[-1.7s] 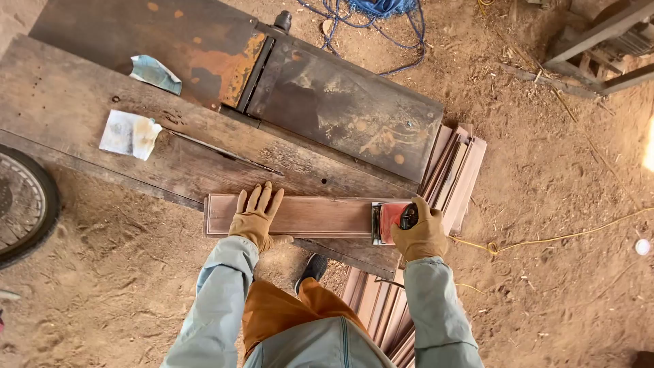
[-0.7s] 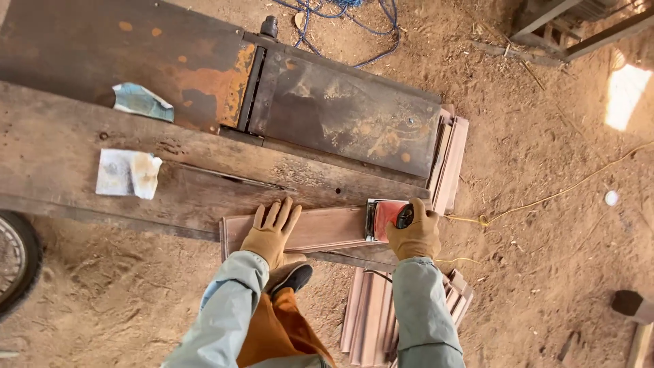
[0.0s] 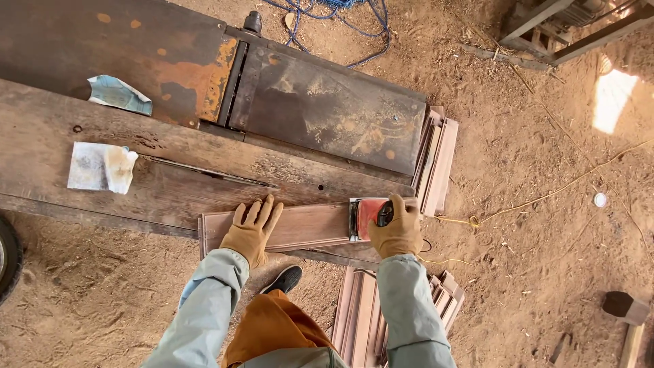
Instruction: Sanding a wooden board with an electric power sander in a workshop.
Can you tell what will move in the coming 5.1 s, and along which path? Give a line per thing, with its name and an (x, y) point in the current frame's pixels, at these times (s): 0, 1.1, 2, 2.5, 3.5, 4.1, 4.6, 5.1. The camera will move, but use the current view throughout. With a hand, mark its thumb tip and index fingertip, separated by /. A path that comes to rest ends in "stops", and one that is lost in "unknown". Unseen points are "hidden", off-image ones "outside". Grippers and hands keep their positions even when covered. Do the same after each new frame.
red electric power sander: (372, 218) (406, 210) (353, 217) (357, 216) (407, 212) (369, 216) (396, 220) (423, 213)
left hand: (271, 254)/(280, 203) (288, 256)/(280, 203) (277, 249)/(278, 202) (273, 248)/(279, 202) (289, 256)/(281, 204) stops
right hand: (372, 221)/(389, 196) (410, 213)/(429, 193) (353, 220)/(374, 198) (356, 220)/(377, 198) (413, 212)/(432, 197) (369, 219)/(393, 199) (400, 219)/(420, 207) (428, 213)/(450, 202)

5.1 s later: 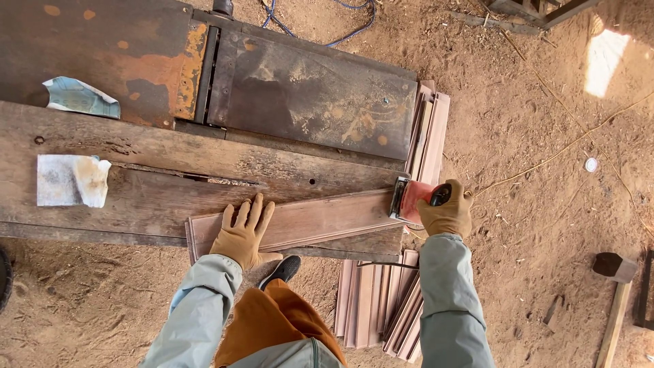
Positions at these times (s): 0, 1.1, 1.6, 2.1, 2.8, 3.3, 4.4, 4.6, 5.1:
red electric power sander: (418, 200) (335, 210) (345, 206) (385, 199) (410, 200) (350, 205) (276, 218) (271, 219) (287, 230)
left hand: (281, 256)/(270, 203) (277, 254)/(262, 197) (279, 254)/(263, 198) (279, 254)/(264, 197) (280, 254)/(265, 197) (275, 254)/(260, 196) (255, 252)/(234, 199) (256, 253)/(234, 200) (241, 237)/(239, 200)
right hand: (423, 199)/(445, 187) (334, 214)/(350, 187) (344, 209)/(361, 182) (390, 201)/(406, 179) (415, 201)/(433, 179) (351, 209)/(365, 182) (277, 223)/(288, 192) (270, 225)/(283, 191) (286, 240)/(298, 207)

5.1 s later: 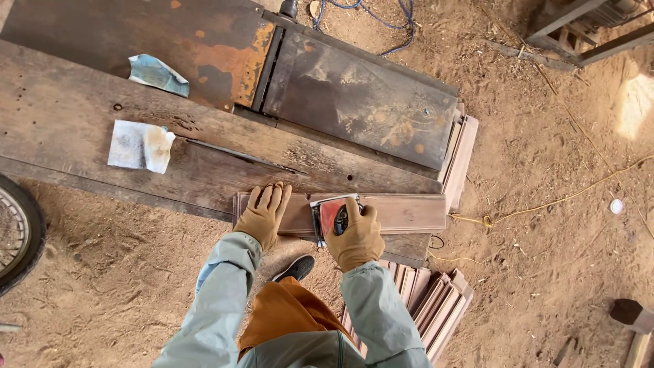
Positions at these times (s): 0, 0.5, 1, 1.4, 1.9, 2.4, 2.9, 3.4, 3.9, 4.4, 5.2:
red electric power sander: (333, 218) (377, 227) (398, 210) (383, 208) (437, 205) (435, 203) (400, 204) (409, 202) (444, 203) (424, 204) (390, 200)
left hand: (282, 222)/(286, 187) (295, 237)/(285, 187) (282, 224)/(286, 185) (281, 217)/(287, 185) (292, 238)/(287, 186) (294, 232)/(286, 184) (298, 238)/(287, 184) (286, 222)/(290, 181) (299, 235)/(287, 181) (294, 232)/(287, 182) (289, 223)/(287, 179)
right hand: (331, 227)/(346, 198) (380, 236)/(394, 211) (399, 213)/(420, 192) (383, 210)/(402, 187) (442, 207)/(464, 188) (440, 206)/(461, 186) (403, 207)/(422, 184) (411, 207)/(429, 183) (448, 204)/(469, 186) (429, 206)/(451, 189) (392, 204)/(413, 183)

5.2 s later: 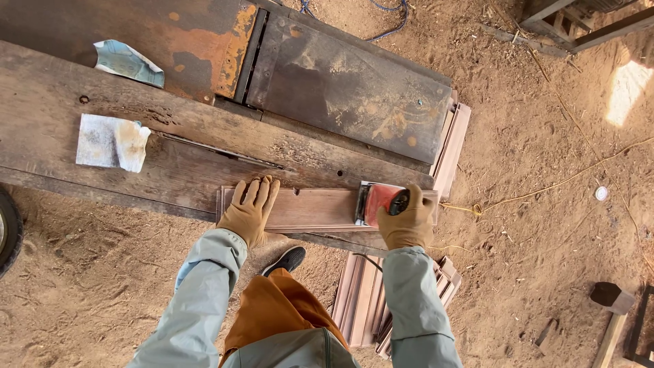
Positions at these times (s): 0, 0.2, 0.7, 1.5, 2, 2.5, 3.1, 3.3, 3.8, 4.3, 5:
red electric power sander: (381, 203) (400, 207) (431, 202) (401, 198) (379, 200) (424, 201) (437, 205) (432, 211) (401, 208) (354, 200) (313, 199)
left hand: (276, 226)/(273, 181) (280, 233)/(273, 182) (286, 239)/(273, 183) stops
right hand: (383, 208)/(406, 186) (404, 212)/(429, 192) (437, 206)/(465, 187) (406, 202)/(425, 183) (379, 202)/(401, 177) (431, 201)/(451, 187) (442, 208)/(468, 188) (436, 215)/(463, 196) (405, 212)/(425, 193) (356, 203)/(374, 179) (310, 202)/(329, 177)

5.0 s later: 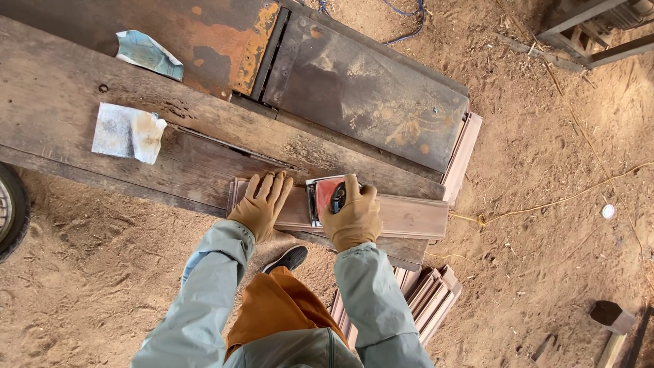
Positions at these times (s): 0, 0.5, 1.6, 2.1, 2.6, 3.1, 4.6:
red electric power sander: (328, 199) (336, 216) (437, 217) (425, 210) (407, 211) (450, 216) (387, 213)
right hand: (325, 203)/(345, 179) (334, 229)/(351, 198) (445, 221)/(464, 210) (431, 212)/(453, 198) (409, 211)/(432, 190) (457, 220)/(484, 201) (388, 216)/(409, 195)

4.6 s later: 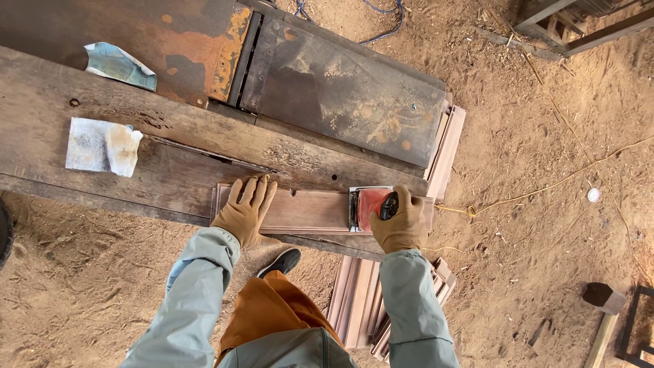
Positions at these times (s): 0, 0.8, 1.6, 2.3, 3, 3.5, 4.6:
red electric power sander: (372, 209) (439, 207) (426, 218) (361, 203) (316, 204) (322, 229) (438, 216)
left hand: (280, 241)/(271, 182) (283, 242)/(273, 182) (283, 243)/(273, 184) (280, 242)/(271, 180) (280, 238)/(272, 180) (270, 226)/(273, 182) (282, 242)/(272, 181)
right hand: (373, 211)/(393, 189) (443, 213)/(468, 195) (431, 224)/(456, 203) (363, 205)/(382, 182) (314, 206)/(329, 184) (318, 243)/(333, 213) (445, 215)/(461, 207)

